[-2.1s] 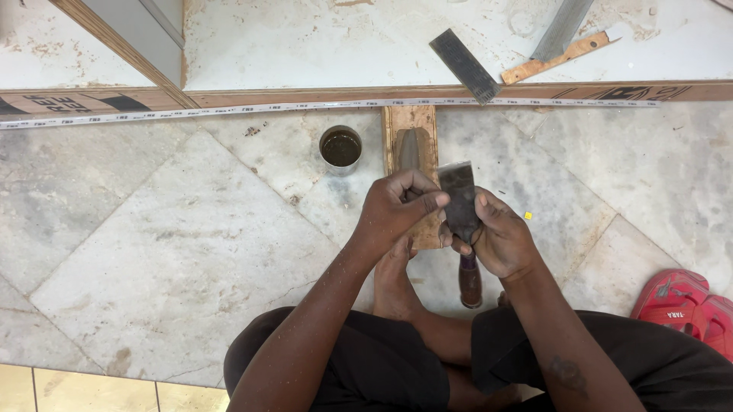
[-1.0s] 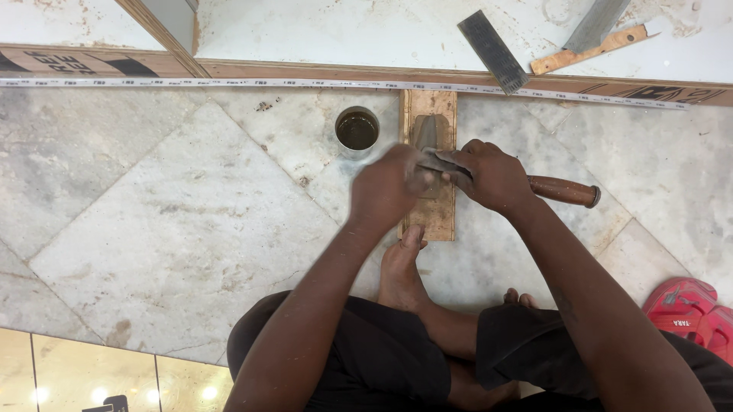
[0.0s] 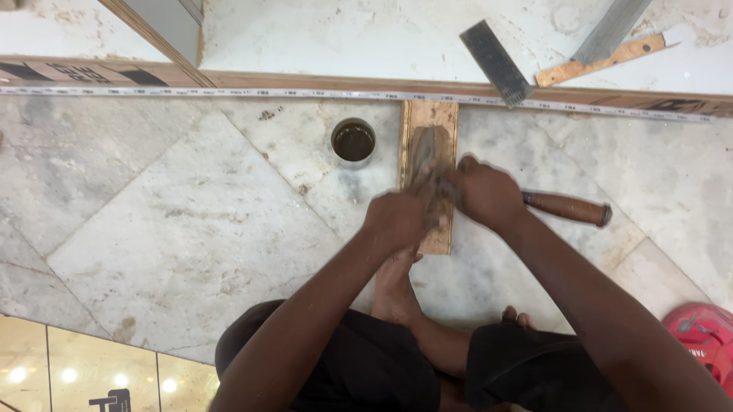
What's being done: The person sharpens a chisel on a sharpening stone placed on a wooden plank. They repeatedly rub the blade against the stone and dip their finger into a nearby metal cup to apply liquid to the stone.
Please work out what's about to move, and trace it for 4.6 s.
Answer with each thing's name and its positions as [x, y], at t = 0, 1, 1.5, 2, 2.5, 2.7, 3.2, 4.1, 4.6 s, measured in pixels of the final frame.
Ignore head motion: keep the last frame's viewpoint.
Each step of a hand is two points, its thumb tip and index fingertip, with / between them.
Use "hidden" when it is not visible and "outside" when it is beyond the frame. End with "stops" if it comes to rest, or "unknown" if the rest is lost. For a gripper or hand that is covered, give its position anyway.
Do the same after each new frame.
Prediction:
wide chisel with wooden handle: [515, 197] [513, 209] [515, 179] [514, 172] [512, 181] [516, 203] [513, 175] [517, 176] [519, 164]
left hand: [441, 224]/[434, 179] [436, 238]/[434, 180] [439, 214]/[434, 168] [442, 202]/[433, 152] [441, 218]/[431, 161] [437, 231]/[430, 172] [442, 210]/[434, 159] [450, 197]/[440, 155] [446, 196]/[437, 150]
right hand: [444, 189]/[440, 168] [448, 203]/[437, 187] [450, 174]/[439, 150] [448, 166]/[442, 150] [449, 169]/[442, 159] [449, 195]/[439, 181] [449, 167]/[439, 147] [450, 169]/[442, 149] [451, 157]/[447, 142]

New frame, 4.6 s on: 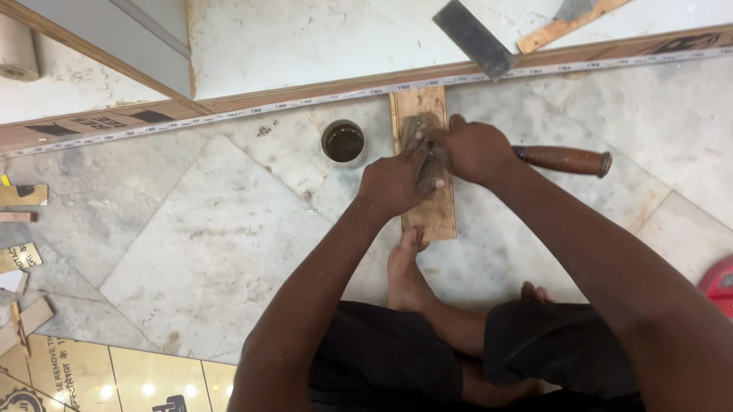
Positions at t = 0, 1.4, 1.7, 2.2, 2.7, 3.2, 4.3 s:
wide chisel with wooden handle: [511, 152] [509, 193] [507, 159] [514, 178] [507, 207] [511, 200] [515, 153]
left hand: [439, 194]/[425, 148] [427, 238]/[420, 181] [430, 198]/[422, 156] [438, 210]/[424, 161] [431, 249]/[421, 193] [431, 249]/[423, 192] [453, 196]/[427, 156]
right hand: [441, 154]/[436, 139] [437, 198]/[425, 178] [440, 161]/[428, 140] [440, 175]/[435, 163] [440, 204]/[426, 181] [442, 202]/[434, 186] [447, 162]/[437, 150]

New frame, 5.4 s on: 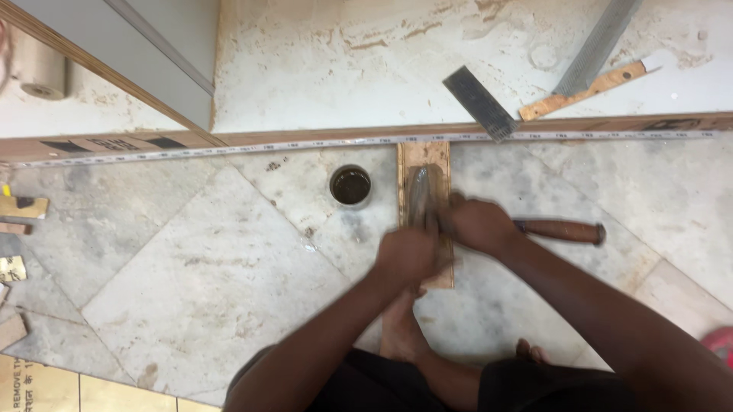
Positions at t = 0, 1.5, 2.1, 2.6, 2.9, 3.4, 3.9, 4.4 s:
wide chisel with wooden handle: [511, 224] [508, 212] [511, 224] [512, 205] [520, 239] [503, 209] [458, 301] [460, 209]
left hand: [453, 262]/[427, 211] [447, 240]/[425, 190] [444, 268]/[428, 213] [453, 236]/[430, 192] [446, 279]/[429, 230] [437, 202]/[418, 177] [436, 258]/[432, 260] [296, 166]/[292, 154]
right hand: [444, 218]/[443, 207] [444, 210]/[433, 195] [443, 214]/[436, 201] [448, 204]/[438, 187] [449, 238]/[436, 217] [474, 159]/[466, 154] [499, 250]/[446, 240] [404, 192]/[411, 180]

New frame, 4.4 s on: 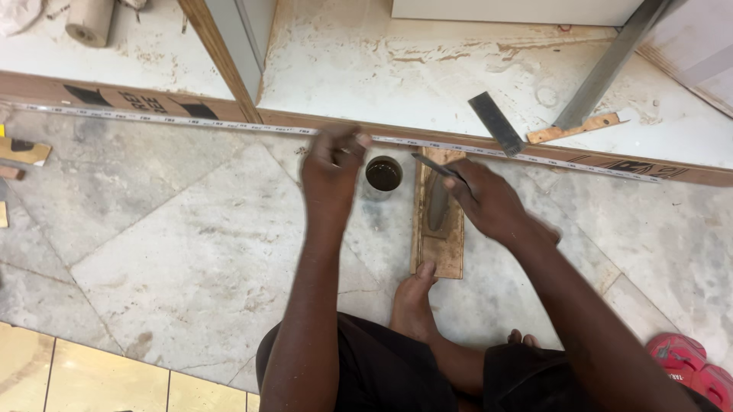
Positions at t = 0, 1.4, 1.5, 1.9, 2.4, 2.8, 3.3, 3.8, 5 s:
wide chisel with wooden handle: [487, 197] [511, 221] [519, 228] [522, 250] [506, 257] [492, 263] [489, 270] [492, 274] [493, 265]
left hand: [368, 135]/[358, 127] [391, 149]/[389, 147] [404, 155]/[401, 154] [419, 169]/[413, 165] [433, 181]/[423, 176] [444, 216]/[431, 221] [484, 240]/[473, 235] [490, 249]/[478, 245] [460, 213]/[448, 213]
right hand: [442, 177]/[443, 170] [469, 213]/[477, 185] [473, 221]/[481, 194] [481, 229]/[477, 213] [475, 231]/[474, 217] [474, 234]/[483, 216] [517, 239]/[484, 236] [528, 247]/[490, 245] [501, 237]/[485, 225]

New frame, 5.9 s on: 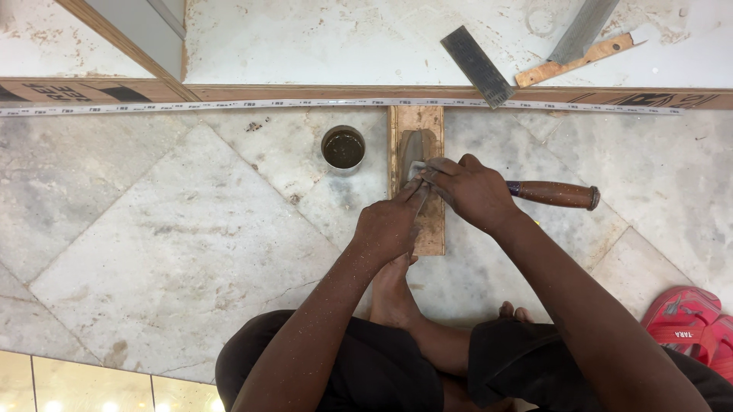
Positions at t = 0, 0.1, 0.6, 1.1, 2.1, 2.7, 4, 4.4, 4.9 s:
wide chisel with wooden handle: [502, 187] [500, 190] [502, 201] [505, 203] [504, 176] [504, 188] [502, 191] [501, 181] [503, 203]
left hand: [411, 231]/[422, 185] [412, 229]/[422, 184] [420, 238]/[419, 196] [423, 239]/[424, 195] [430, 207]/[422, 170] [438, 215]/[420, 173] [434, 214]/[419, 176] [434, 208]/[419, 166] [435, 232]/[423, 187]
right hand: [437, 192]/[425, 176] [438, 197]/[425, 176] [440, 202]/[430, 193] [445, 205]/[429, 191] [447, 172]/[432, 158] [442, 186]/[433, 173] [443, 190]/[430, 178] [440, 179]/[424, 164] [449, 204]/[426, 190]

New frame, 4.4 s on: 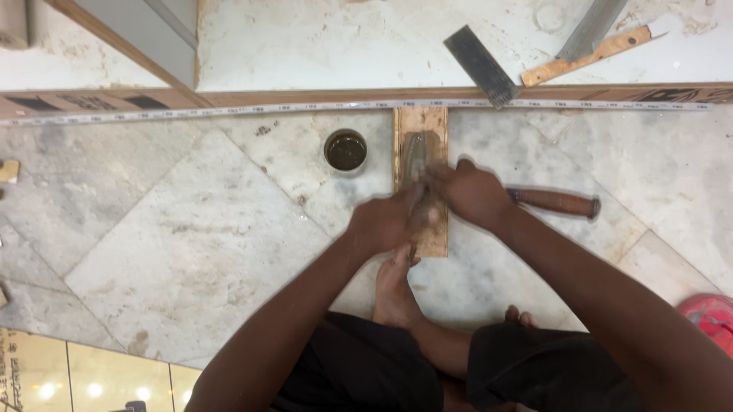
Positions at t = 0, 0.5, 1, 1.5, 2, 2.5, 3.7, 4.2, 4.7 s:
wide chisel with wooden handle: [505, 193] [508, 216] [506, 207] [507, 180] [509, 175] [508, 178] [508, 177] [508, 166] [507, 185]
left hand: [433, 220]/[422, 176] [434, 244]/[425, 197] [434, 255]/[420, 206] [435, 229]/[422, 183] [443, 209]/[426, 172] [443, 216]/[423, 178] [448, 203]/[425, 167] [449, 191]/[423, 159] [443, 213]/[423, 170]
right hand: [443, 189]/[426, 174] [452, 215]/[429, 200] [452, 217]/[435, 207] [446, 182]/[435, 171] [445, 181]/[432, 169] [450, 182]/[441, 173] [448, 179]/[431, 163] [448, 169]/[433, 150] [442, 180]/[434, 165]

